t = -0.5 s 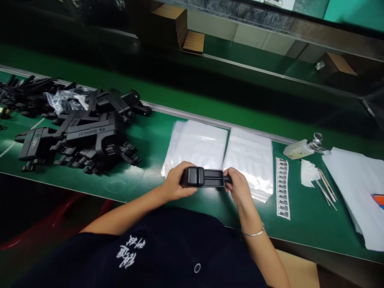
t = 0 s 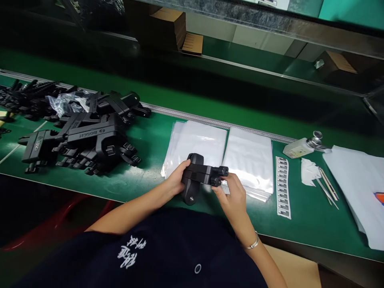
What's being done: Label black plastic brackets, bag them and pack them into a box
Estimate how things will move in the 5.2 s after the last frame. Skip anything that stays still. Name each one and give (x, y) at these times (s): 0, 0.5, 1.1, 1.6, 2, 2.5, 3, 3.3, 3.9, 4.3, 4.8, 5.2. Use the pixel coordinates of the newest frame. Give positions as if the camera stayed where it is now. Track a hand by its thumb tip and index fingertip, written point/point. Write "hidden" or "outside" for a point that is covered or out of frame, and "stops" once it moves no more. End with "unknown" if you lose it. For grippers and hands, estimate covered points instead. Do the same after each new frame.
black plastic bracket: (201, 174) (196, 164) (205, 178) (212, 175) (211, 178) (205, 178) (206, 186) (209, 181) (197, 178) (201, 176) (202, 180) (204, 179)
left hand: (192, 159)/(195, 168) (182, 151)/(186, 153) (195, 173)/(196, 162) (195, 184)/(199, 161) (195, 192)/(198, 159) (189, 194)/(194, 158) (186, 201)/(199, 170) (190, 198)/(195, 163) (186, 165)/(192, 159) (191, 178)/(190, 163) (193, 183)/(191, 165) (196, 188)/(192, 165)
right hand: (214, 184)/(216, 177) (205, 203)/(207, 209) (229, 178)/(225, 183) (224, 187)/(226, 171) (223, 188)/(225, 170) (220, 189)/(223, 169) (219, 203)/(224, 180) (222, 193)/(222, 173) (226, 193)/(229, 180) (230, 181)/(227, 179) (233, 189)/(228, 182) (236, 186)/(232, 180)

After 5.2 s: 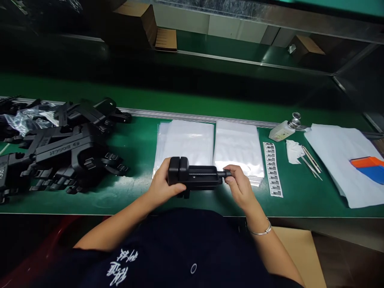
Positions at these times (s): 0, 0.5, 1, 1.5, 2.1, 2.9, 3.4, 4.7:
black plastic bracket: (194, 175) (194, 175) (199, 167) (207, 164) (204, 164) (191, 148) (213, 165) (208, 169)
left hand: (187, 185)/(181, 164) (186, 185)/(178, 161) (178, 153)/(188, 154) (186, 160)/(191, 152) (183, 160)/(188, 150) (170, 139)/(183, 144) (200, 171)/(204, 143) (182, 163)/(196, 160)
right hand: (227, 176)/(222, 172) (225, 175)/(223, 166) (223, 169)/(221, 165) (228, 163)/(226, 162) (226, 163)/(224, 161) (192, 194)/(185, 186) (228, 163)/(222, 161) (229, 170)/(227, 169)

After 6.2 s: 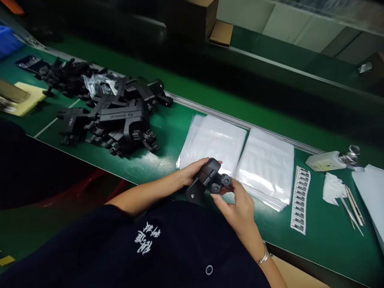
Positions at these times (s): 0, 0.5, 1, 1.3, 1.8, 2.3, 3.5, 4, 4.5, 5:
black plastic bracket: (208, 179) (215, 174) (208, 161) (205, 160) (205, 160) (205, 160) (207, 166) (212, 178) stops
white strip of labels: (301, 199) (301, 199) (304, 201) (314, 212) (305, 209) (311, 228) (296, 207) stops
small sticker label: hidden hidden hidden hidden hidden (294, 250) (286, 208) (215, 181) stops
left hand: (211, 158)/(221, 163) (223, 155)/(227, 159) (223, 161)/(224, 148) (278, 225)/(286, 221) (281, 240)/(294, 237) (294, 251)/(300, 246) (206, 154)/(210, 152) (208, 175)/(214, 167) stops
right hand: (215, 192)/(221, 179) (307, 217)/(311, 207) (296, 226)/(297, 231) (307, 240)/(301, 236) (307, 254)/(298, 249) (307, 260)/(303, 256) (290, 215)/(288, 213) (222, 179)/(221, 185) stops

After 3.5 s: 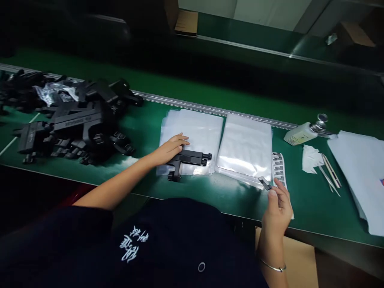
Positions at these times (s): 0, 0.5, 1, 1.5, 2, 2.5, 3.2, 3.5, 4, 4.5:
black plastic bracket: (186, 158) (192, 169) (190, 170) (190, 170) (194, 170) (197, 170) (199, 169) (199, 169) (194, 170) (190, 167)
small sticker label: (265, 184) (194, 171) (193, 172) (193, 172) (194, 172) (196, 172) (199, 172) (197, 172) (194, 171) (191, 169)
left hand: (182, 147)/(188, 144) (186, 167)/(192, 158) (187, 167)/(193, 157) (186, 166)/(192, 156) (184, 175)/(191, 174) (191, 171)/(198, 173) (194, 175)/(200, 174) (190, 178)/(196, 173) (187, 177)/(193, 173) (171, 142)/(175, 132)
right hand: (268, 190)/(267, 188) (199, 168)/(200, 174) (198, 168)/(199, 174) (198, 168)/(199, 174) (212, 163)/(211, 161) (205, 171)/(208, 160) (205, 171)/(208, 160) (206, 171)/(208, 160) (206, 171)/(209, 161) (201, 177)/(203, 159)

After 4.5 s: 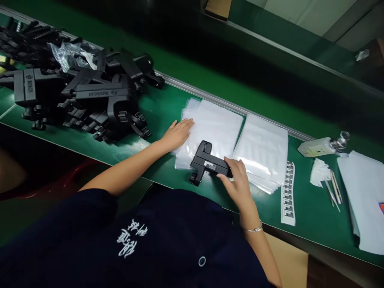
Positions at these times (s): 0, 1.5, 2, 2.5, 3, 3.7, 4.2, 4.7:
black plastic bracket: (209, 162) (233, 164) (234, 171) (234, 171) (232, 171) (218, 169) (215, 168) (236, 165)
small sticker label: (211, 166) (236, 169) (237, 168) (238, 167) (239, 166) (217, 173) (217, 170) (240, 165)
right hand: (219, 175)/(224, 157) (246, 181)/(260, 165) (255, 172)/(250, 169) (254, 172)/(248, 169) (251, 176)/(252, 169) (221, 184)/(223, 170) (225, 181)/(221, 170) (244, 176)/(251, 166)

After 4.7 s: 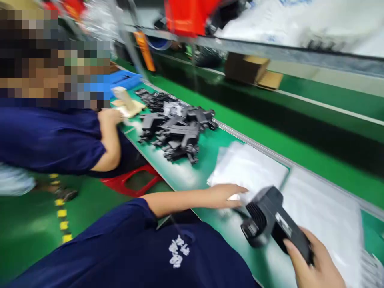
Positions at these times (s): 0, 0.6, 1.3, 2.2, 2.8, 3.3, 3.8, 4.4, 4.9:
black plastic bracket: (278, 222) (280, 221) (261, 222) (298, 232) (289, 230) (280, 227) (258, 226) (262, 226) (260, 229)
small sticker label: (283, 224) (284, 227) (262, 229) (304, 238) (294, 236) (284, 233) (259, 232) (271, 224) (269, 225)
clear plastic bag: (252, 174) (250, 179) (260, 180) (251, 180) (252, 181) (251, 181) (258, 179) stops
left hand: (243, 210)/(249, 194) (227, 209)/(230, 207) (264, 203)/(264, 196) (228, 192)/(238, 194) (229, 193)/(229, 195) (231, 203)/(235, 200) (257, 208)/(260, 196) (258, 198)/(261, 211) (255, 199)/(257, 215)
right hand: (289, 241)/(299, 232) (291, 243)/(307, 235) (266, 241)/(284, 228) (307, 255)/(325, 250) (298, 251)/(314, 246) (288, 247)/(305, 241) (261, 246)/(279, 233) (277, 238)/(276, 230) (277, 237)/(273, 231)

